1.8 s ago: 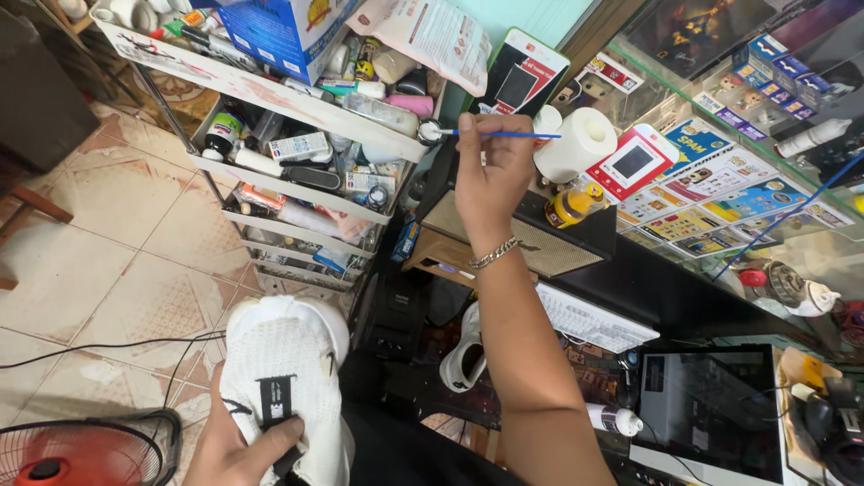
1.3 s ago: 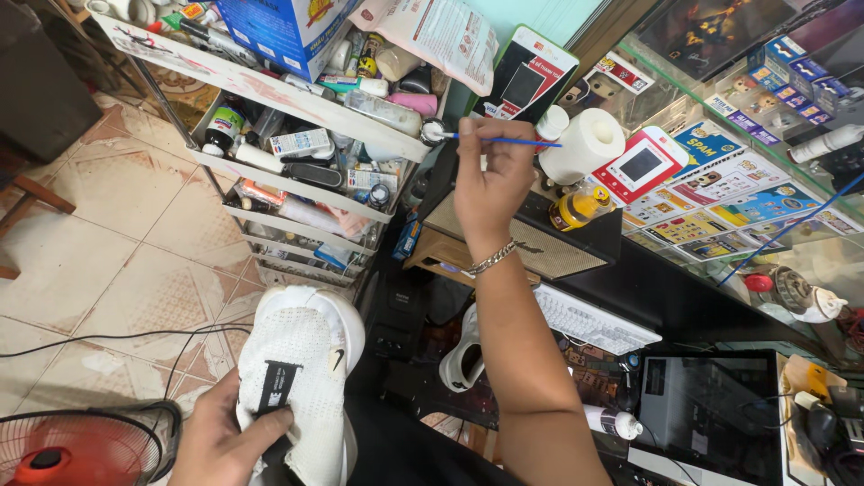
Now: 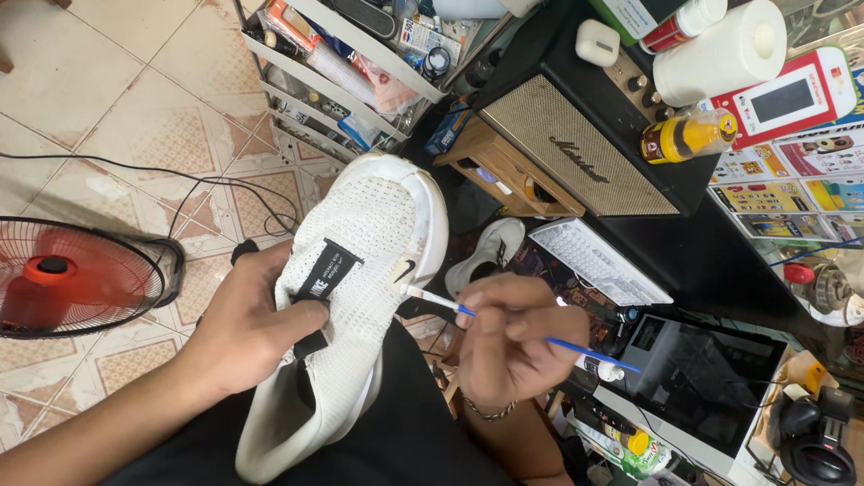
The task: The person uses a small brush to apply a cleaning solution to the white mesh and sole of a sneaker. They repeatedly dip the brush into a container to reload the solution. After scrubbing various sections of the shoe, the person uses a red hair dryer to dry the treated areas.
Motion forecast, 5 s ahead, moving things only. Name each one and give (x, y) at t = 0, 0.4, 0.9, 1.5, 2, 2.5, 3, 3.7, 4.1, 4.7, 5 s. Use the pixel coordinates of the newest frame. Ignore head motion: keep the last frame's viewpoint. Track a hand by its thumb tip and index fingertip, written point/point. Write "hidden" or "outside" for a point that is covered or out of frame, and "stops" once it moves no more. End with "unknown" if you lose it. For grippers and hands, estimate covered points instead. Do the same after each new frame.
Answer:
small blue-handled brush: (520, 331) (530, 327) (522, 339) (529, 329) (521, 354) (517, 374) (523, 367) (519, 374) (514, 386) (525, 350) (523, 356)
right hand: (482, 303)/(518, 315) (491, 297)/(528, 309) (479, 300)/(520, 315) (489, 295)/(527, 310) (478, 301)/(516, 321) (470, 316)/(511, 337) (474, 317)/(514, 332) (484, 327)/(516, 345) (480, 331)/(511, 354) (502, 309)/(527, 329) (502, 314)/(528, 335)

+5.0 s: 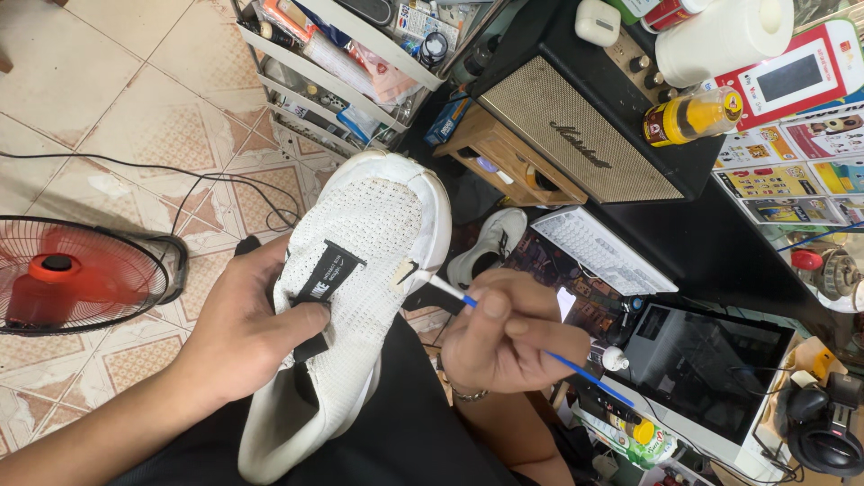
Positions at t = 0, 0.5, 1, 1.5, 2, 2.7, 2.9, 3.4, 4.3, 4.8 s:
white mesh sneaker: (346, 306) (347, 308) (347, 310) (348, 311) (347, 310) (350, 314) (349, 315) (333, 294) (344, 305) (345, 306)
small blue-handled brush: (522, 337) (520, 352) (530, 338) (526, 352) (518, 368) (514, 366) (521, 364) (526, 350) (497, 320) (502, 322)
left hand: (323, 312)/(346, 256) (321, 315)/(346, 256) (325, 316)/(347, 259) (325, 317)/(348, 260) (325, 317)/(347, 260) (326, 321)/(349, 253) (326, 321)/(349, 255) (325, 303)/(297, 250) (328, 316)/(302, 251) (332, 317)/(307, 250)
right hand: (501, 296)/(527, 317) (498, 309)/(526, 328) (509, 299)/(535, 319) (502, 307)/(532, 327) (484, 322)/(515, 342) (491, 321)/(517, 341) (494, 319)/(519, 338) (508, 319)/(532, 336) (469, 278)/(496, 296) (473, 280)/(498, 294)

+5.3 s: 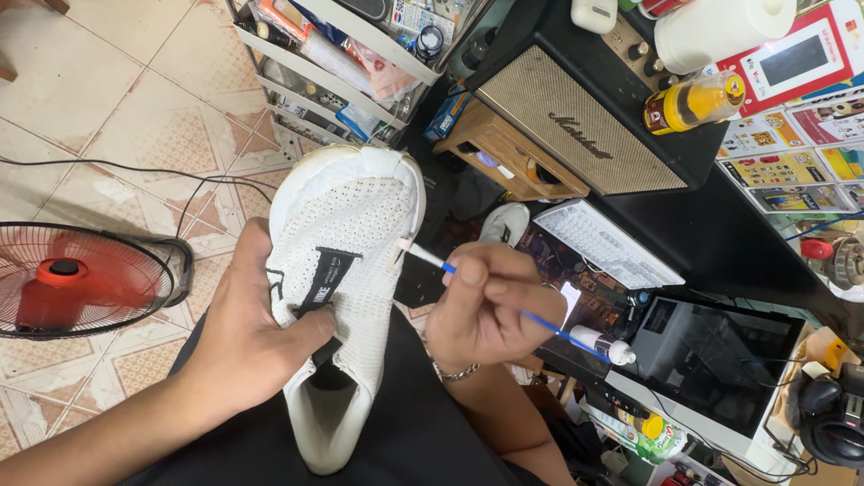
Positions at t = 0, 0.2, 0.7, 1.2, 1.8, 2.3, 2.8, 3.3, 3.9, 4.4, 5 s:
small blue-handled brush: (502, 300) (518, 298) (516, 291) (506, 303) (508, 309) (505, 311) (512, 302) (519, 300) (522, 299) (504, 325) (496, 335)
left hand: (325, 314)/(306, 245) (326, 314)/(309, 242) (326, 314)/(308, 240) (328, 313)/(308, 232) (329, 311)/(308, 227) (330, 310)/(313, 230) (328, 312)/(308, 231) stops
right hand: (475, 261)/(503, 280) (489, 256)/(519, 276) (480, 251)/(509, 269) (474, 260)/(504, 276) (480, 266)/(508, 284) (474, 266)/(502, 282) (484, 260)/(512, 278) (488, 253)/(515, 272) (497, 261)/(522, 281) (478, 285)/(508, 301) (466, 287)/(497, 306)

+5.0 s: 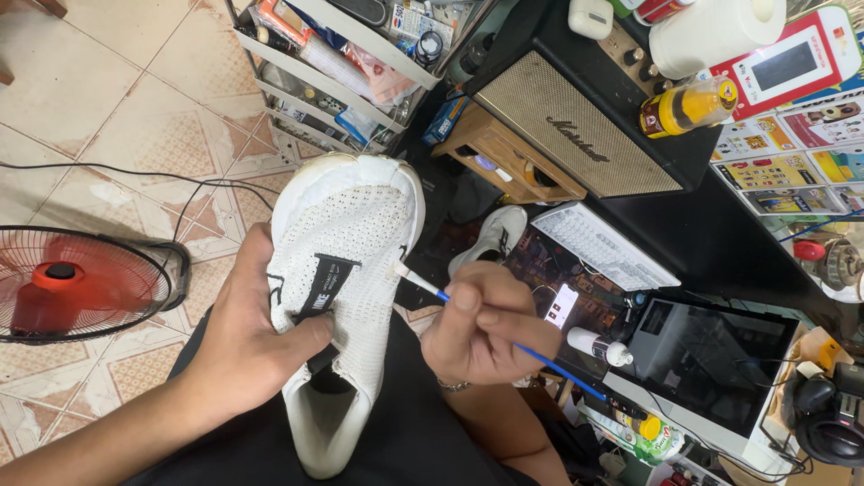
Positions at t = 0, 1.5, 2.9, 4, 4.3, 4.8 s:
small blue-handled brush: (499, 333) (492, 337) (496, 346) (496, 345) (487, 349) (488, 351)
right hand: (469, 286)/(500, 305) (456, 295)/(490, 310) (464, 300)/(495, 319) (463, 300)/(492, 318) (452, 302)/(485, 319) (455, 305)/(486, 322)

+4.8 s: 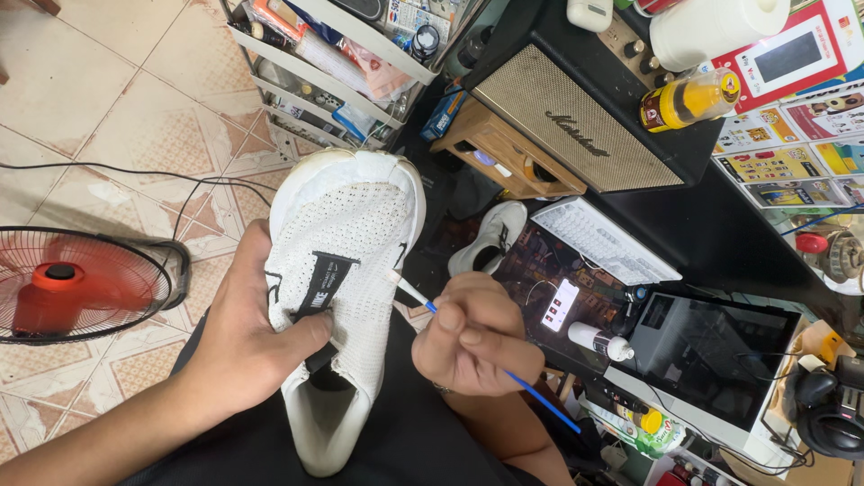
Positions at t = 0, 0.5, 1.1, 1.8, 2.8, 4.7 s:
small blue-handled brush: (485, 354) (528, 294) (525, 259) (532, 278) (531, 287) (445, 254)
white mesh sneaker: (489, 240) (489, 240) (489, 240) (489, 240) (489, 240) (509, 229)
left hand: (328, 323)/(311, 233) (318, 324)/(318, 224) (319, 325)/(316, 227) (322, 326)/(315, 225) (312, 331)/(322, 232) unknown
right hand: (451, 307)/(483, 324) (512, 259)/(530, 278) (495, 225)/(518, 243) (511, 243)/(531, 260) (507, 250)/(527, 270) (470, 268)/(486, 259)

